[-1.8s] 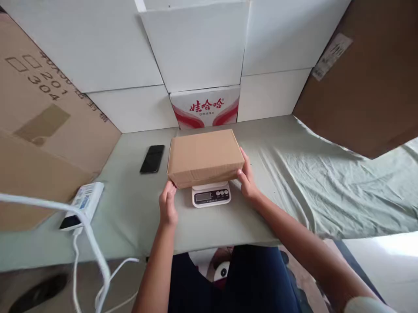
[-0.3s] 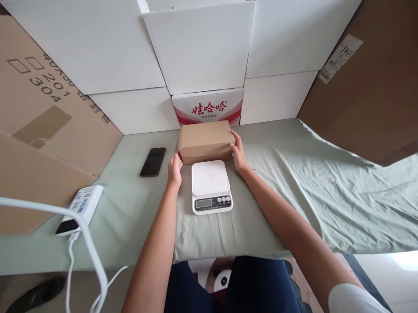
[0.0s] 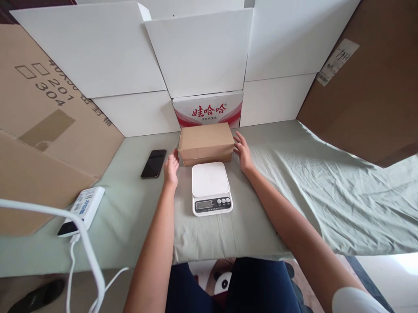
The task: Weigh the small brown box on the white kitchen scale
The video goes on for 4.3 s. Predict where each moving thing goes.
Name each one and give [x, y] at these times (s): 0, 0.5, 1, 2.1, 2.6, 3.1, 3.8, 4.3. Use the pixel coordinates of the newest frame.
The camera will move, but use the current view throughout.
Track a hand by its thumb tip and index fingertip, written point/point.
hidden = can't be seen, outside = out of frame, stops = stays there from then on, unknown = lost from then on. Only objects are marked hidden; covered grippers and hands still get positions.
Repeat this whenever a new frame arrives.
small brown cardboard box: [206, 143] [206, 136] [208, 161] [210, 158] [208, 140] [209, 143] [213, 159] [209, 163]
left hand: [167, 155]/[176, 149] [170, 156]/[179, 148] [165, 196]/[176, 178] [166, 189]/[178, 172] [178, 154]/[187, 148] [158, 152]/[169, 146] [172, 193]/[181, 174] [167, 191]/[178, 173]
right hand: [238, 142]/[236, 132] [235, 143]/[235, 124] [246, 177]/[245, 151] [248, 169]/[247, 145] [232, 145]/[233, 131] [238, 142]/[237, 133] [251, 173]/[251, 148] [245, 173]/[243, 152]

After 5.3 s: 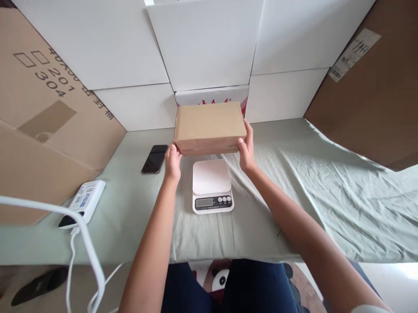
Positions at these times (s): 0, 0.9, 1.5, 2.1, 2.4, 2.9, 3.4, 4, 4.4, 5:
small brown cardboard box: [210, 128] [208, 140] [207, 145] [209, 161] [209, 161] [209, 132] [213, 140] [212, 141] [213, 149] [211, 161]
left hand: [170, 146]/[182, 138] [170, 147]/[181, 144] [165, 180]/[175, 169] [159, 193]/[167, 173] [158, 192]/[167, 170] [169, 157]/[178, 147] [169, 148]/[177, 144] [178, 150]/[187, 148] [167, 176]/[176, 163] [163, 190]/[172, 174]
right hand: [242, 139]/[243, 120] [240, 138]/[238, 128] [243, 162]/[246, 132] [255, 169]/[258, 145] [258, 165]/[255, 144] [241, 148]/[246, 124] [245, 138]/[247, 127] [236, 143]/[236, 130] [247, 159]/[248, 135] [249, 172]/[250, 149]

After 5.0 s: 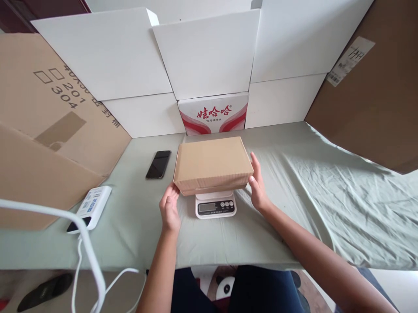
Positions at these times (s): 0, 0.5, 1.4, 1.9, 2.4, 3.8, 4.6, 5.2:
small brown cardboard box: [213, 165] [212, 165] [214, 145] [214, 145] [212, 156] [212, 146] [212, 145] [213, 161]
left hand: [167, 195]/[175, 179] [167, 194]/[178, 179] [172, 153]/[179, 148] [180, 152]/[190, 152] [167, 182]/[182, 171] [178, 154]/[187, 151] [179, 155]/[189, 151] [164, 193]/[182, 177]
right hand: [250, 175]/[251, 153] [254, 173]/[249, 153] [251, 140]/[255, 130] [242, 146]/[238, 137] [253, 163]/[246, 145] [240, 145]/[237, 136] [240, 147]/[235, 136] [254, 171]/[246, 153]

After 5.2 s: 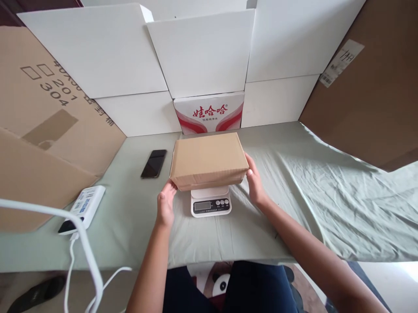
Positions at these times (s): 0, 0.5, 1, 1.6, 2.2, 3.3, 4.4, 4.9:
small brown cardboard box: [209, 161] [209, 164] [208, 163] [207, 143] [209, 145] [207, 163] [208, 141] [209, 143]
left hand: [160, 193]/[178, 177] [155, 194]/[172, 174] [163, 192]/[178, 175] [177, 155]/[184, 150] [172, 154]/[182, 150] [160, 192]/[173, 176] [178, 149]/[186, 149] [156, 151]/[168, 146]
right hand: [248, 170]/[241, 152] [256, 168]/[250, 150] [247, 173]/[242, 152] [232, 145]/[231, 133] [238, 146]/[235, 135] [249, 174]/[245, 152] [234, 140]/[233, 131] [248, 139]/[246, 133]

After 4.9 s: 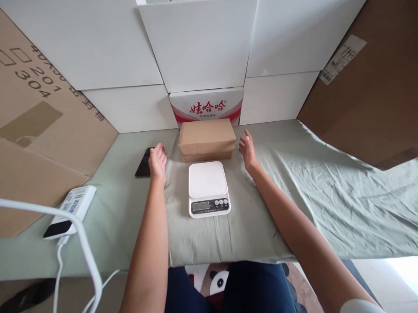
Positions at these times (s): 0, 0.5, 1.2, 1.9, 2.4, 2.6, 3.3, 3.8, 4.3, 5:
small brown cardboard box: [207, 140] [207, 140] [204, 161] [204, 149] [207, 141] stops
left hand: [151, 148]/[164, 142] [175, 147]/[183, 145] [158, 189]/[173, 174] [155, 173]/[170, 160] [176, 150]/[184, 147] [170, 148]/[179, 145] [151, 149]/[162, 143] [153, 148]/[165, 143] [155, 148]/[166, 143] [168, 149]/[178, 145]
right hand: [247, 137]/[245, 130] [233, 140]/[228, 129] [243, 173]/[238, 152] [251, 158]/[241, 139] [236, 139]/[231, 130] [238, 137]/[237, 128] [250, 137]/[249, 131] [249, 138]/[246, 131] [248, 138]/[245, 132] [242, 140]/[236, 134]

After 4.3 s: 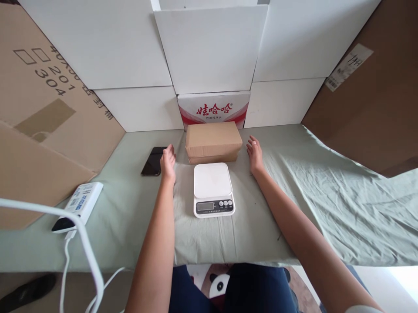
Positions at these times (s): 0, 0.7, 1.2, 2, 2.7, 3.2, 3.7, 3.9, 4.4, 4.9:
small brown cardboard box: [214, 143] [214, 143] [209, 138] [214, 163] stops
left hand: [162, 148]/[172, 143] [174, 148]/[184, 146] [175, 153]/[181, 148] [170, 192]/[180, 179] [169, 193]/[179, 180] [168, 194]/[178, 181] [169, 194]/[178, 181] [169, 194]/[178, 181] [166, 194]/[175, 178] [173, 191]/[180, 181]
right hand: [253, 141]/[250, 135] [247, 143]/[241, 137] [241, 149]/[237, 133] [252, 179]/[249, 156] [251, 179]/[247, 156] [250, 179]/[246, 157] [250, 180]/[246, 158] [250, 179]/[246, 157] [257, 178]/[253, 156] [255, 178]/[249, 157]

